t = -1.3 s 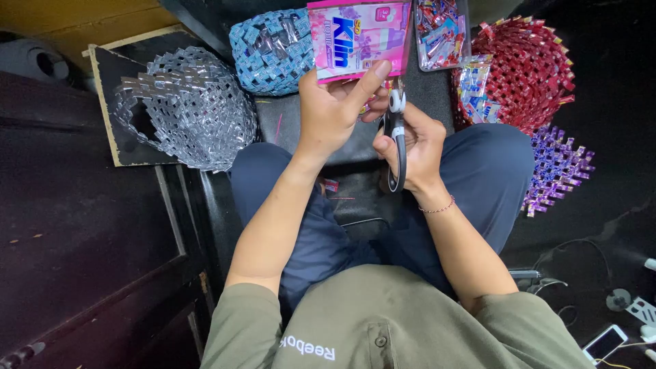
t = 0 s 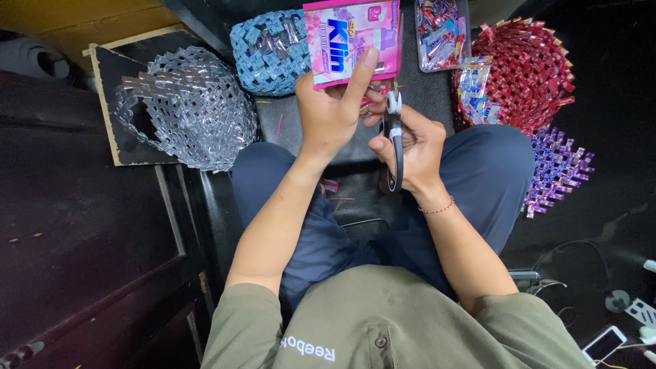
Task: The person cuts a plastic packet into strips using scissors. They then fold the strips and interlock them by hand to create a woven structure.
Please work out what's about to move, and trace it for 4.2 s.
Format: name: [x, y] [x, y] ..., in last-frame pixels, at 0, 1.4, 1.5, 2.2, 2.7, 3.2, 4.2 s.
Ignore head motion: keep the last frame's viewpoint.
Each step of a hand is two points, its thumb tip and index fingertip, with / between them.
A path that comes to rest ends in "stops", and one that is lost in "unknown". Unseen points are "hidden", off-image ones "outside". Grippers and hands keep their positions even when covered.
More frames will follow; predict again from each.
black and white scissors: [394, 104] [401, 100] [410, 94] [487, 68] [520, 60] [452, 74] [387, 98]
pink Klin plastic packet: [352, 43] [352, 44] [349, 43] [400, 61] [422, 65] [381, 25] [398, 35]
left hand: [372, 63]/[373, 76] [374, 67]/[371, 69] [371, 65]/[373, 69] [403, 93]/[396, 77] [404, 93]/[406, 84] [365, 60]/[371, 54] [375, 67]/[378, 68]
right hand: [368, 140]/[376, 103] [378, 133]/[379, 102] [394, 123]/[383, 104] [424, 100]/[452, 70] [445, 89]/[479, 56] [415, 98]/[423, 76] [365, 134]/[371, 96]

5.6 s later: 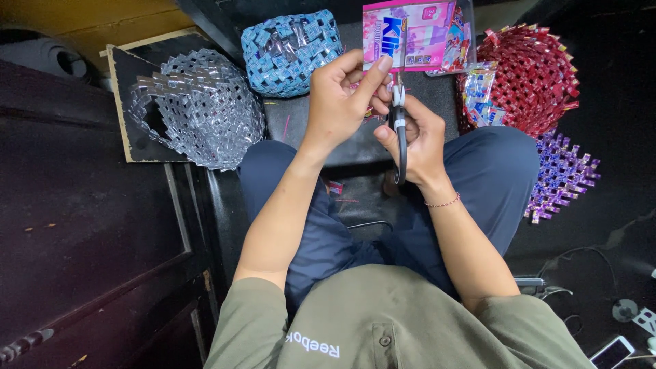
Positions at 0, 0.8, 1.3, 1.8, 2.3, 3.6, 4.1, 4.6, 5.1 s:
pink Klin plastic packet: [407, 36] [402, 34] [400, 34] [400, 34] [398, 33] [395, 31] [380, 39] stops
left hand: [386, 69]/[388, 73] [383, 65]/[388, 71] [382, 66]/[387, 73] [381, 64]/[387, 69] [379, 65]/[385, 69] [380, 67]/[386, 58] [365, 53]/[372, 49] [365, 52]/[376, 38] [367, 54]/[379, 42]
right hand: [376, 131]/[383, 94] [376, 135]/[383, 97] [375, 135]/[384, 94] [374, 133]/[383, 93] [372, 133]/[382, 94] [372, 133]/[383, 96] [364, 137]/[373, 106] stops

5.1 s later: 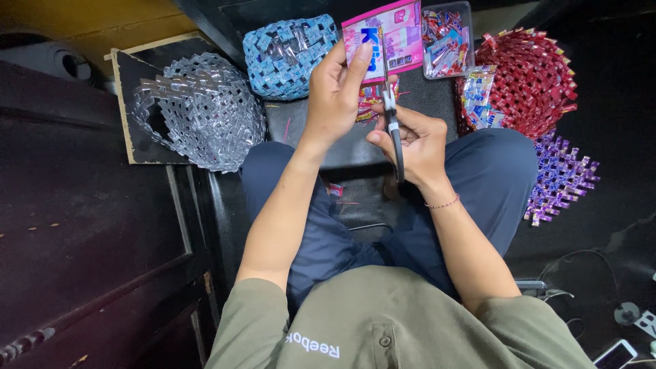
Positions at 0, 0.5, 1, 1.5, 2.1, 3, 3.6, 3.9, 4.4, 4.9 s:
black and white scissors: [388, 99] [392, 99] [392, 98] [395, 99] [391, 102] [394, 101] [400, 98] [401, 96] [405, 93] [386, 134]
pink Klin plastic packet: [382, 41] [387, 45] [388, 47] [388, 50] [379, 46] [385, 51] [384, 71] [390, 73] [391, 75] [326, 35]
left hand: [368, 56]/[380, 44] [373, 61]/[385, 52] [371, 59]/[383, 58] [373, 63]/[382, 62] [372, 59]/[379, 57] [370, 64]/[379, 66] [375, 76]/[383, 80] [378, 79]/[380, 89] [383, 81]/[386, 88] [331, 45]/[331, 44]
right hand: [369, 137]/[375, 109] [371, 138]/[378, 105] [373, 137]/[378, 107] [376, 135]/[381, 107] [379, 135]/[377, 115] [382, 135]/[378, 115] [388, 131]/[385, 124] [388, 131]/[385, 128] [389, 127]/[387, 125] [387, 181]/[378, 151]

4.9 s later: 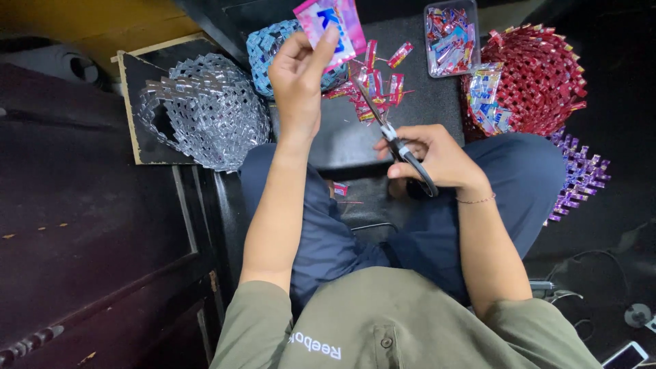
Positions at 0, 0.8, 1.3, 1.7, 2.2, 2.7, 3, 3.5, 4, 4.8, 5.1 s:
black and white scissors: [388, 131] [395, 108] stops
pink Klin plastic packet: [326, 33] [347, 45] [351, 48] [359, 52] [386, 61] [392, 56] [389, 60] [392, 65] [372, 65] [365, 50] [363, 48]
pink packet half with barcode: [352, 26] [359, 21] [360, 17] [367, 16] [369, 38] [354, 104] [346, 114] [352, 121] [352, 121] hidden hidden
left hand: [331, 43]/[331, 41] [352, 57]/[343, 46] [356, 57]/[351, 50] [365, 62]/[359, 54] [380, 82]/[366, 69] [347, 119]/[345, 91] [337, 123]/[338, 111] [359, 82]/[360, 77] [360, 63]/[365, 62] [352, 42]/[365, 53] [357, 44]/[368, 51]
right hand: [390, 178]/[381, 149] [398, 131]/[406, 115] [400, 125]/[397, 101] [393, 87]/[396, 68] [398, 53]/[399, 50] [400, 56]/[405, 42] [398, 66]/[405, 46] [391, 65]/[393, 67] [399, 55]/[390, 57] [377, 71]/[383, 47] [372, 65]/[383, 41]

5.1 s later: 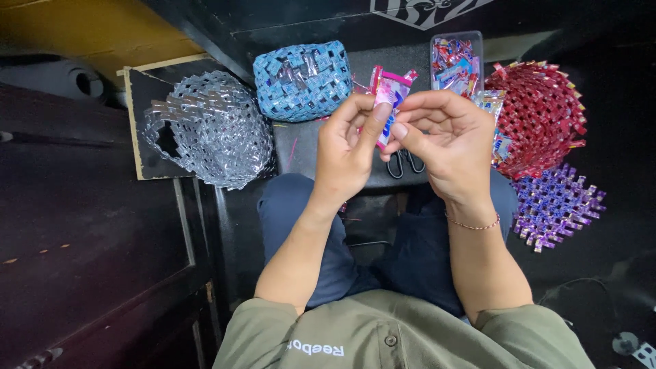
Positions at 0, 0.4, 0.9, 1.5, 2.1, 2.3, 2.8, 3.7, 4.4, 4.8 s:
pink Klin plastic packet: [387, 109] [390, 104] [391, 107] [393, 109] [392, 109] [394, 109] [389, 107] [388, 106] [414, 96] [422, 94]
left hand: [383, 108]/[391, 112] [385, 108]/[388, 105] [386, 108]/[389, 103] [387, 111]/[390, 104] [387, 110]/[388, 104] [388, 111]/[388, 106] [382, 111]/[386, 108] [383, 108]/[383, 103] [408, 119]/[409, 94] [410, 126]/[418, 96]
right hand: [395, 125]/[406, 102] [398, 122]/[413, 98] [406, 125]/[418, 101] [404, 130]/[419, 105] [399, 130]/[416, 104] [399, 125]/[418, 101] [396, 127]/[415, 95] [407, 124]/[413, 96] [413, 119]/[420, 107] [423, 123]/[430, 106]

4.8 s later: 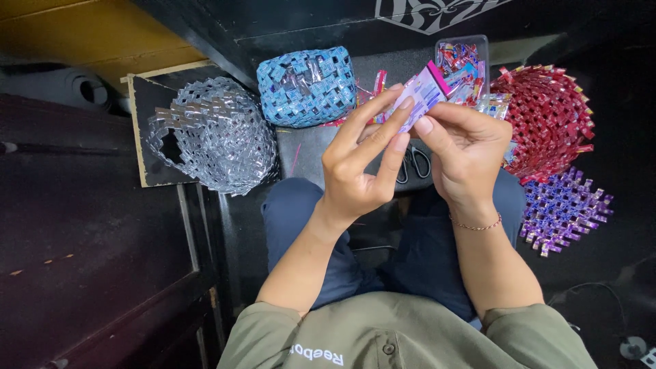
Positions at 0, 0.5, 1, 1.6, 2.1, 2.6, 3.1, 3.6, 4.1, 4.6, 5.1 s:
pink Klin plastic packet: [417, 98] [418, 98] [417, 97] [416, 95] [408, 101] [408, 106] [409, 106] [409, 106] [408, 114] stops
left hand: [406, 130]/[411, 100] [403, 129]/[410, 98] [402, 129]/[409, 98] [408, 130]/[413, 101] [399, 122]/[403, 102] [400, 124]/[405, 107] stops

